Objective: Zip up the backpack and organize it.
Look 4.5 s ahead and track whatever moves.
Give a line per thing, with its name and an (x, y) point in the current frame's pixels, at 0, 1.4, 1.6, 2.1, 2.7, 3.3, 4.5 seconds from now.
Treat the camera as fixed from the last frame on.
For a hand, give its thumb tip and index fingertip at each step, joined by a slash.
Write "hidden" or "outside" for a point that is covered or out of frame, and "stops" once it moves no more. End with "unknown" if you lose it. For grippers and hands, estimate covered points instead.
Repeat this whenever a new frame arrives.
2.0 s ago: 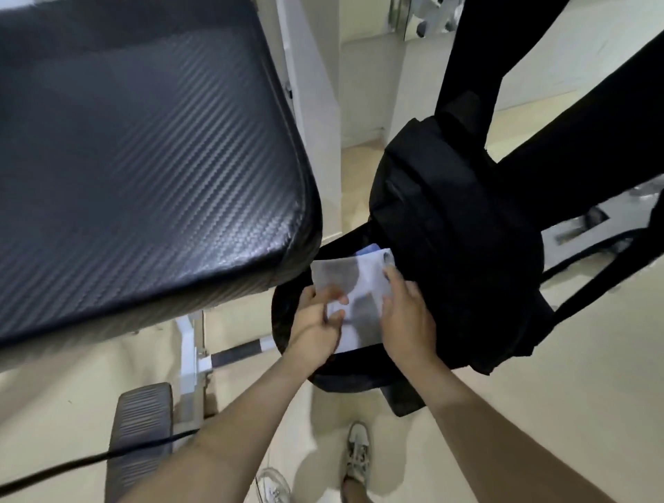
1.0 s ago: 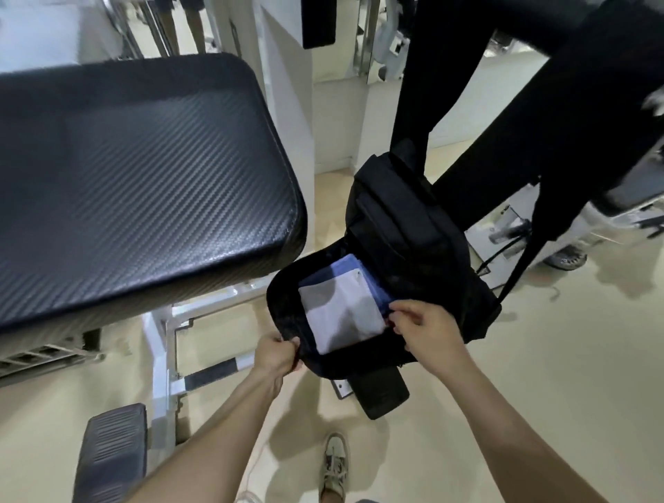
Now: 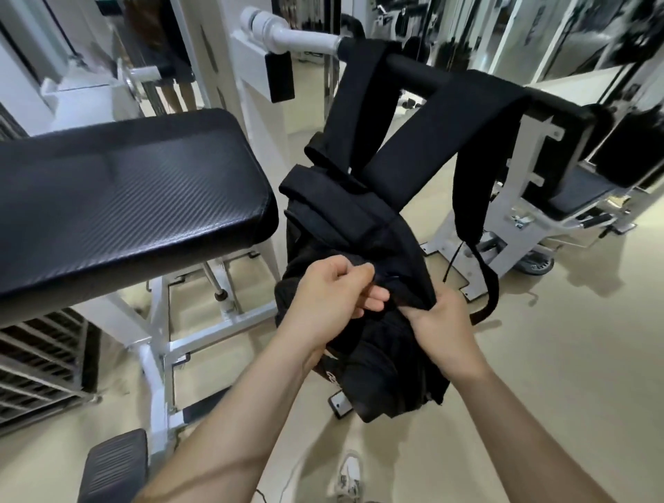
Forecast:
black Adidas backpack: (358, 290) (415, 249) (407, 252) (415, 266) (401, 276) (409, 276) (393, 259)
left hand: (367, 264)/(372, 279) (433, 242)/(448, 267) (433, 240)/(451, 263) (415, 271)/(436, 294) (416, 302)/(430, 337) (323, 298)/(330, 276) (291, 300)/(290, 298)
right hand: (391, 296)/(389, 287) (450, 274)/(441, 261) (491, 318)/(489, 312) (454, 334)/(452, 335) (455, 294)/(462, 273) (443, 300)/(438, 297) (424, 244)/(429, 261)

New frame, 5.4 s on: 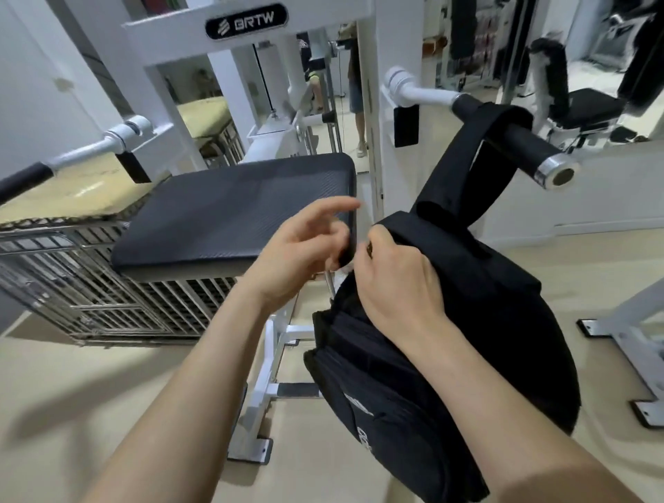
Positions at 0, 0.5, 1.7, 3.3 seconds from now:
black Adidas backpack: (451, 347) (514, 337) (416, 326) (342, 348)
left hand: (343, 248)/(361, 214) (403, 261)/(412, 272) (322, 234)/(335, 215) (317, 244)/(312, 217)
right hand: (361, 240)/(372, 251) (432, 240)/(445, 259) (452, 305)/(463, 259) (423, 364)/(415, 298)

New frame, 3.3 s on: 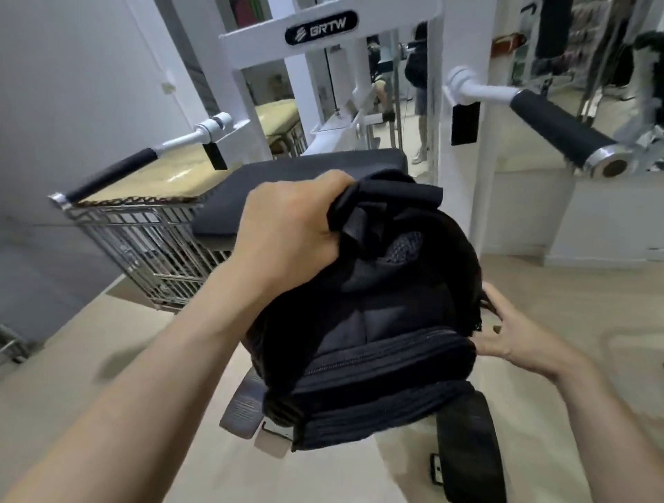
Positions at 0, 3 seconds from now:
black Adidas backpack: (368, 311) (272, 122)
left hand: (353, 210)/(352, 190) (207, 177)/(213, 176)
right hand: (446, 344)/(447, 283) (316, 35)/outside

